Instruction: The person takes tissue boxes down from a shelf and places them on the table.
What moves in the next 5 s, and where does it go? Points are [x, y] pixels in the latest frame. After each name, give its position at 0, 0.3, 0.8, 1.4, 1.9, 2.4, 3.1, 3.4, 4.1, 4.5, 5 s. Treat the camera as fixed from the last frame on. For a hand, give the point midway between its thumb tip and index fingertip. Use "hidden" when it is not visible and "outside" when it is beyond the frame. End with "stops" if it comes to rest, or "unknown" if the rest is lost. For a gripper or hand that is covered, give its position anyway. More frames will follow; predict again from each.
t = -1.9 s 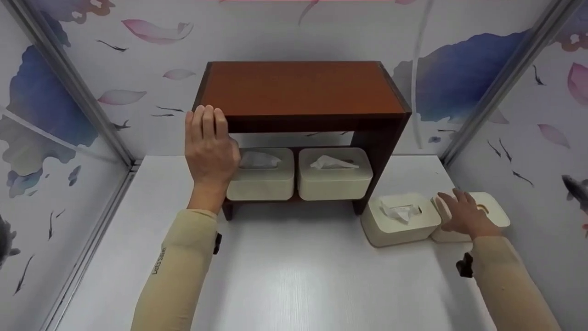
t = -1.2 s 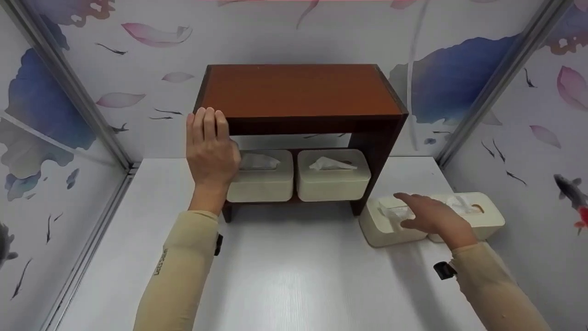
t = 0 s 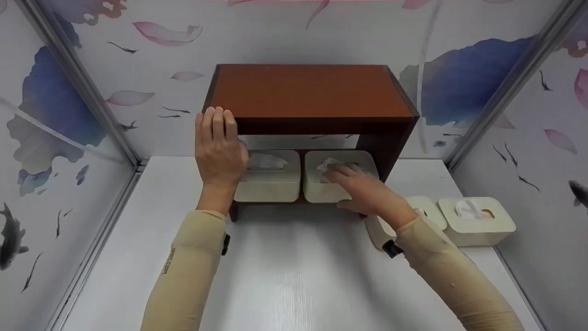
cream tissue box: [340, 176] [340, 176] [340, 175] [340, 175] [340, 175] [340, 174] [345, 181] [346, 188] [347, 215] [346, 235] [353, 255]
right hand: [335, 191] [332, 181] [323, 175] [325, 174] [324, 174] [324, 173] [327, 180] [329, 187] [331, 215] [329, 236] [335, 255]

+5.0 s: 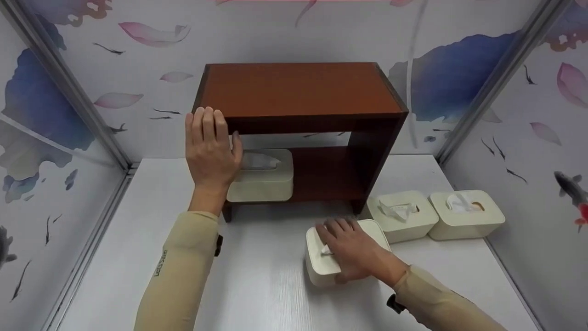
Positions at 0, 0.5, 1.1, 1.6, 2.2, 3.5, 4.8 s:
cream tissue box: [347, 251] [361, 260] [388, 265] [420, 265] [436, 265] [472, 260] [479, 254]
right hand: [330, 252] [345, 258] [374, 263] [403, 261] [421, 263] [457, 249] [462, 254]

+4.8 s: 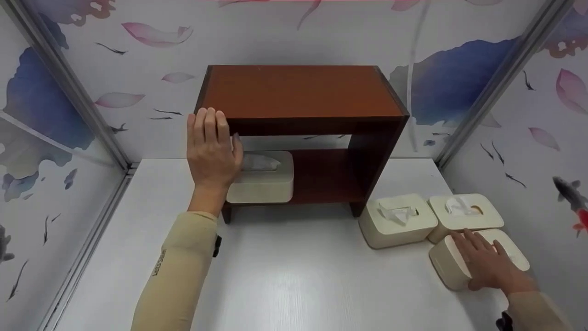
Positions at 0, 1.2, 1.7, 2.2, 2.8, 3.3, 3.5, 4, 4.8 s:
right hand: [461, 258] [394, 231] [349, 226] [328, 216] [308, 194] [290, 182] [283, 179] [271, 171] [259, 173]

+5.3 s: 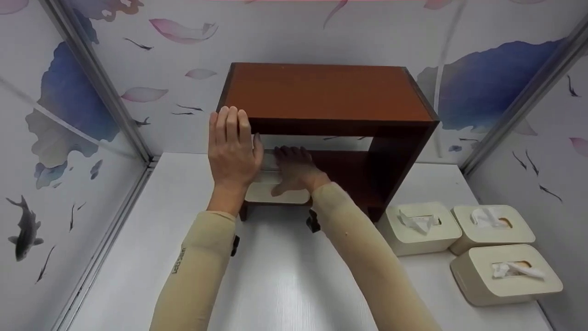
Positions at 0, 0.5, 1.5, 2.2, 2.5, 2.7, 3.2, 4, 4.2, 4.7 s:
cream tissue box: [278, 176] [279, 177] [304, 186] [321, 207] [328, 217] [333, 224] [344, 246] [367, 266] [375, 267] [397, 272]

